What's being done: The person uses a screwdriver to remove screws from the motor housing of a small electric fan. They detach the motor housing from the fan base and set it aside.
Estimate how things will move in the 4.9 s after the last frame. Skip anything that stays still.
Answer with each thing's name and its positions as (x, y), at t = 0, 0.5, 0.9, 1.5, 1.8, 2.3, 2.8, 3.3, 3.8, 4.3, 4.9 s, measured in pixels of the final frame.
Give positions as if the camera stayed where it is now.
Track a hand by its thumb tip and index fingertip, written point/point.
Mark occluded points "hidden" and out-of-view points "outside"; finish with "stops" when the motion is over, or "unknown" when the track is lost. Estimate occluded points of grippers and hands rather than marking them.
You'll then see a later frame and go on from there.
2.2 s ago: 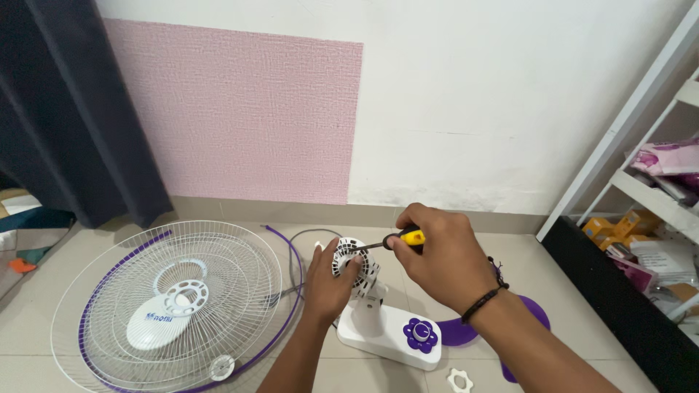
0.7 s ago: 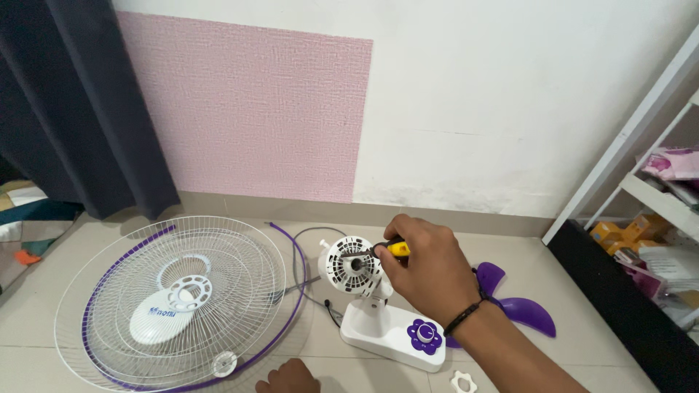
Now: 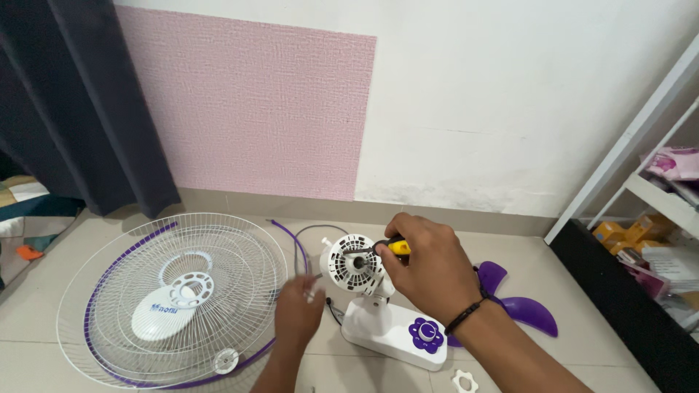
yellow and black screwdriver: (387, 248) (385, 250) (378, 256) (378, 263) (375, 257) (353, 256) (373, 260) (377, 254) (368, 254) (370, 257) (378, 258)
left hand: (322, 288)/(313, 278) (341, 259)/(344, 245) (342, 258)/(344, 243) (342, 259)/(343, 243) (338, 266)/(343, 244) (337, 266)/(344, 245) (336, 269)/(345, 245) (339, 268)/(346, 245) (351, 264)/(355, 246) (354, 261)/(360, 249) (361, 262)/(351, 247)
right hand: (379, 248)/(391, 238) (379, 252)/(391, 241) (376, 270)/(377, 252) (377, 276)/(377, 259) (368, 261)/(395, 257) (379, 282)/(367, 277) (391, 268)/(368, 253) (367, 269)/(377, 230) (386, 266)/(362, 246) (393, 265)/(361, 249) (370, 270)/(374, 233)

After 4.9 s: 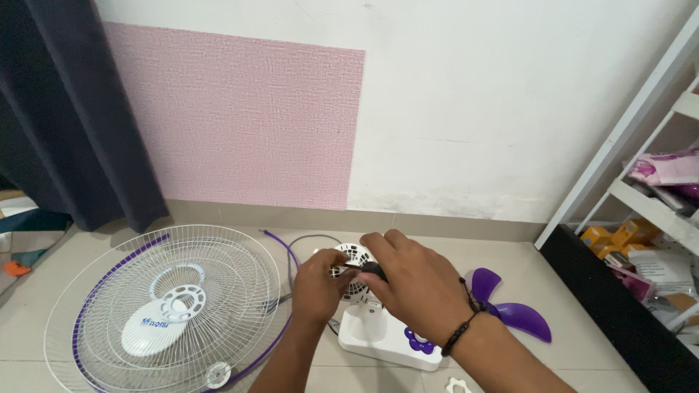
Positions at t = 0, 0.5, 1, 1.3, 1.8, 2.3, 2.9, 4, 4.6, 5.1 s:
yellow and black screwdriver: (370, 269) (368, 260) (358, 265) (354, 264) (359, 263) (380, 262) (368, 266) (363, 267) (371, 264) (384, 274)
right hand: (362, 280)/(365, 244) (358, 272)/(369, 230) (368, 267)/(369, 232) (369, 266)/(383, 243) (371, 266)/(366, 231) (359, 260)/(382, 236) (358, 277)/(351, 230) (368, 277)/(339, 243) (359, 275)/(384, 265) (385, 287)/(386, 273)

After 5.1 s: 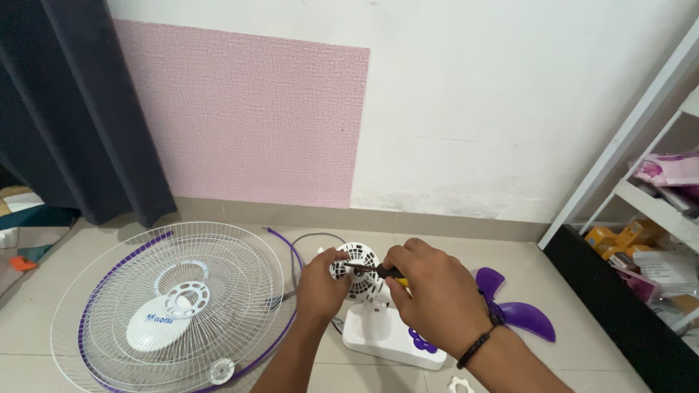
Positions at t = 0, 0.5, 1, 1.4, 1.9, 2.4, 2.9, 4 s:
yellow and black screwdriver: (388, 272) (394, 272) (393, 272) (399, 271) (403, 281) (404, 283) (405, 285) (411, 287)
left hand: (349, 277)/(344, 258) (338, 274)/(327, 254) (339, 273)/(328, 255) (339, 272)/(335, 260) (337, 272)/(338, 259) (340, 279)/(339, 264) (336, 276)/(341, 267) (345, 277)/(342, 269)
right hand: (389, 284)/(390, 270) (395, 280)/(396, 267) (394, 282)/(395, 268) (401, 278)/(402, 262) (399, 283)/(411, 278) (404, 288)/(412, 278) (405, 293)/(411, 280) (409, 292)/(418, 282)

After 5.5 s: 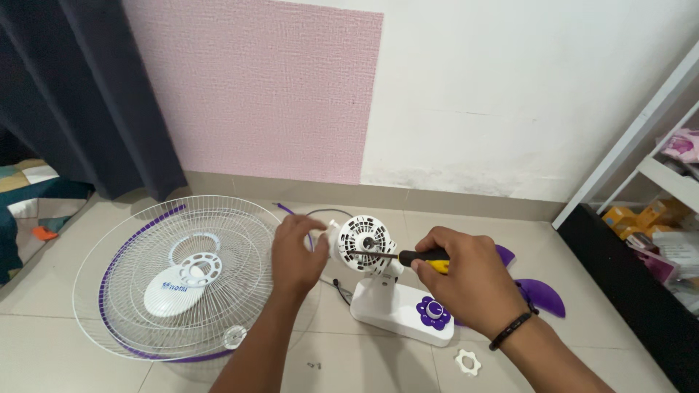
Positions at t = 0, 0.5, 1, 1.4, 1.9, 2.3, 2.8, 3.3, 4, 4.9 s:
yellow and black screwdriver: (413, 259) (406, 253) (398, 257) (395, 257) (395, 258) (395, 260) (394, 262) (389, 263) hidden (413, 261)
left hand: (323, 240)/(322, 231) (344, 256)/(352, 243) (347, 264)/(361, 251) (350, 267)/(364, 253) (349, 270)/(364, 253) (351, 270)/(363, 253) (352, 269)/(363, 251) (352, 269)/(363, 251) (346, 253)/(352, 234) (353, 247)/(344, 226)
right hand: (412, 264)/(421, 249) (407, 264)/(407, 246) (400, 267)/(400, 252) (397, 266)/(395, 252) (397, 269)/(395, 252) (400, 271)/(397, 256) (401, 274)/(396, 258) (400, 274)/(391, 262) (405, 281)/(393, 277) (406, 261)/(425, 262)

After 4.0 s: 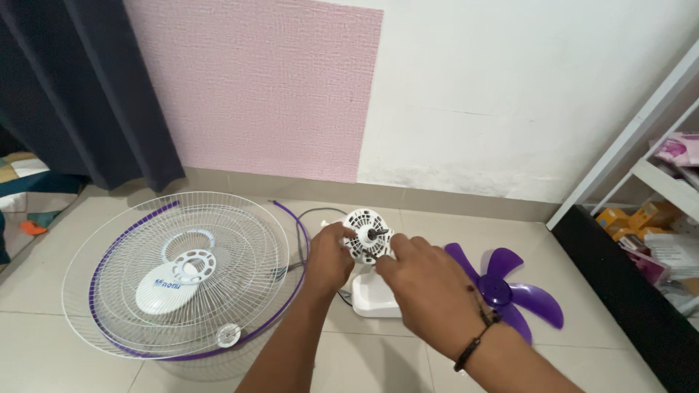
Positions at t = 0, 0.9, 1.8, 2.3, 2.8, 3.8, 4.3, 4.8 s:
white fan body with motor housing: (371, 277) (383, 278) (386, 277) stops
right hand: (403, 281)/(391, 277) (404, 261)/(423, 263) (418, 263)/(438, 279) (433, 268)/(421, 267) (411, 273)/(422, 241) (407, 264)/(413, 215) (406, 268)/(424, 234) (425, 249)/(439, 257)

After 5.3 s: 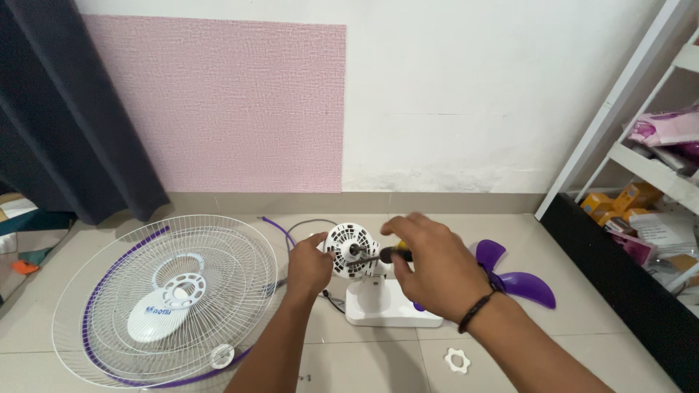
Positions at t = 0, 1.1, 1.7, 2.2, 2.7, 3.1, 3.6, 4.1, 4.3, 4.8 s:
left hand: (333, 254)/(326, 233) (331, 256)/(325, 235) (352, 269)/(349, 248) (359, 270)/(348, 263) (359, 271)/(350, 262) (352, 276)/(348, 255) (345, 276)/(345, 256) (345, 277)/(344, 256) (346, 276)/(344, 257) (344, 264)/(347, 262)
right hand: (393, 262)/(385, 233) (402, 262)/(406, 231) (398, 267)/(395, 238) (368, 256)/(397, 244) (365, 266)/(396, 247) (379, 257)/(397, 226) (392, 254)/(398, 245) (384, 259)/(393, 250) (392, 261)/(401, 248) (395, 259)/(403, 248)

